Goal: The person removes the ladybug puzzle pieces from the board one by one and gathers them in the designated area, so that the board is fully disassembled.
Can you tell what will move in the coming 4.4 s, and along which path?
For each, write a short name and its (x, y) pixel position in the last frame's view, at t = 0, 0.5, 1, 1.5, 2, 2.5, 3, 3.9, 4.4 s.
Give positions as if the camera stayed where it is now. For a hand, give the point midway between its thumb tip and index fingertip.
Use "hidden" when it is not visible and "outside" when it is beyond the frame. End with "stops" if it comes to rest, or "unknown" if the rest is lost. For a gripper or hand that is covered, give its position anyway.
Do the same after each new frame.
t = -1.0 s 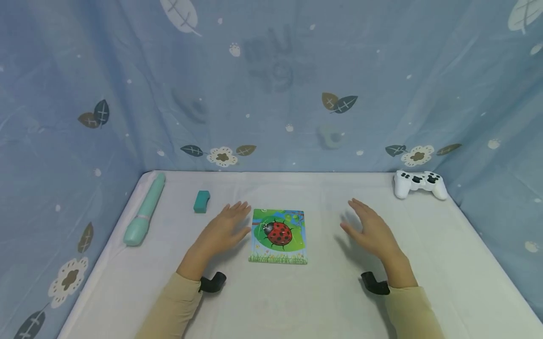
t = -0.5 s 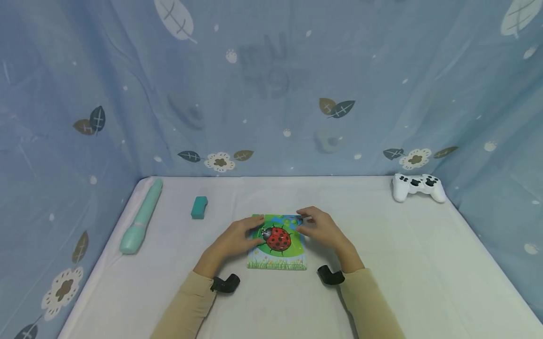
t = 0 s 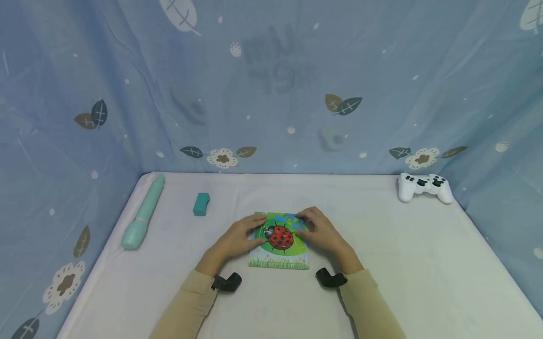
blue and green corner puzzle piece: (294, 223) (295, 223) (295, 223) (294, 223) (295, 223) (296, 221) (338, 216) (378, 217) (378, 217)
right hand: (297, 225) (296, 225) (296, 225) (300, 225) (299, 225) (302, 222) (344, 216) (384, 216) (385, 211)

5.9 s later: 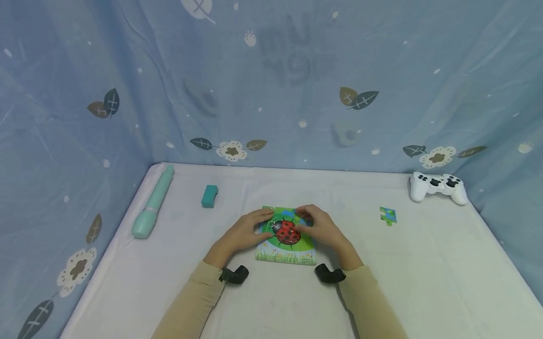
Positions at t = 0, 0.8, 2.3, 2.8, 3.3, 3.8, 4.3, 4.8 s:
blue, green and red edge puzzle piece: (288, 218) (289, 217) (293, 211) (322, 206) (354, 210) stops
right hand: (296, 219) (293, 221) (299, 214) (329, 208) (363, 211) (368, 211) (366, 209) (342, 208)

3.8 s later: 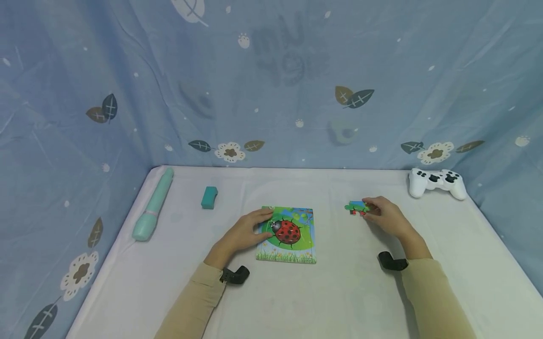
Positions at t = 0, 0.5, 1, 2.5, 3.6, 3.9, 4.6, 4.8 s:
green corner puzzle piece with ladybug's eye: (275, 218) (275, 218) (275, 218) (274, 216) (273, 216) (273, 216) (277, 212) (281, 208)
right hand: (367, 209) (365, 207) (341, 207) (276, 226) (277, 218) (277, 217) (283, 212) (287, 210)

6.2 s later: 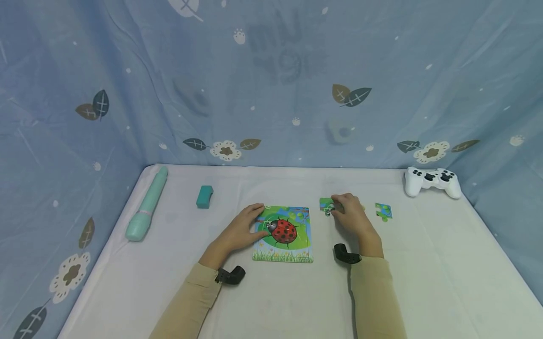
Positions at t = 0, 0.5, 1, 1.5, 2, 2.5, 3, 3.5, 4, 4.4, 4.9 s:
red and light green edge puzzle piece: (297, 234) (297, 234) (297, 234) (298, 232) (297, 231) (297, 231) (297, 230) (301, 228) (335, 225) (377, 227) (386, 231)
left hand: (268, 220) (268, 220) (269, 222) (287, 238) unknown
right hand: (335, 204) (332, 203) (307, 220) (296, 233) (294, 235) (298, 234) (300, 233) (306, 231) (342, 226) (384, 229) (393, 234)

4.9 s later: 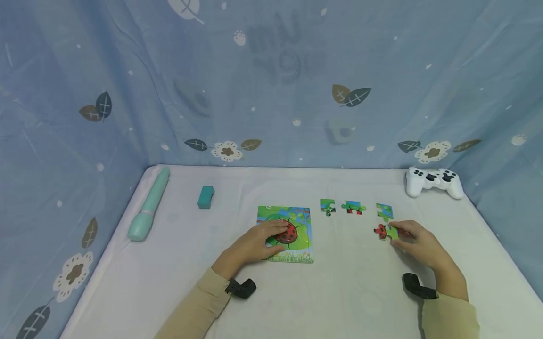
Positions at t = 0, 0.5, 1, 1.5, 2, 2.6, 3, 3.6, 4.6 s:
red black-spotted puzzle piece: (286, 234) (286, 234) (286, 234) (286, 234) (283, 231) (283, 230) (284, 230) (286, 230) (306, 220)
left hand: (287, 240) (287, 240) (287, 240) (278, 235) stops
right hand: (394, 234) (394, 234) (377, 225) (317, 233) (284, 230) (284, 233) (286, 236) (288, 233) (311, 222)

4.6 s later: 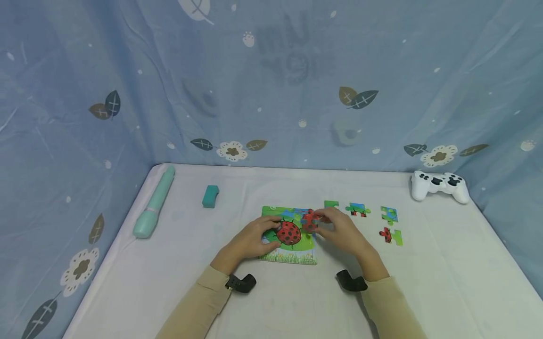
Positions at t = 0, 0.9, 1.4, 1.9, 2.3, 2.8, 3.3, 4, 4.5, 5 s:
red black-spotted puzzle piece: (311, 221) (363, 230) stops
right hand: (315, 223) (370, 232) (370, 233) (363, 229) (347, 234) (303, 238) (278, 235) stops

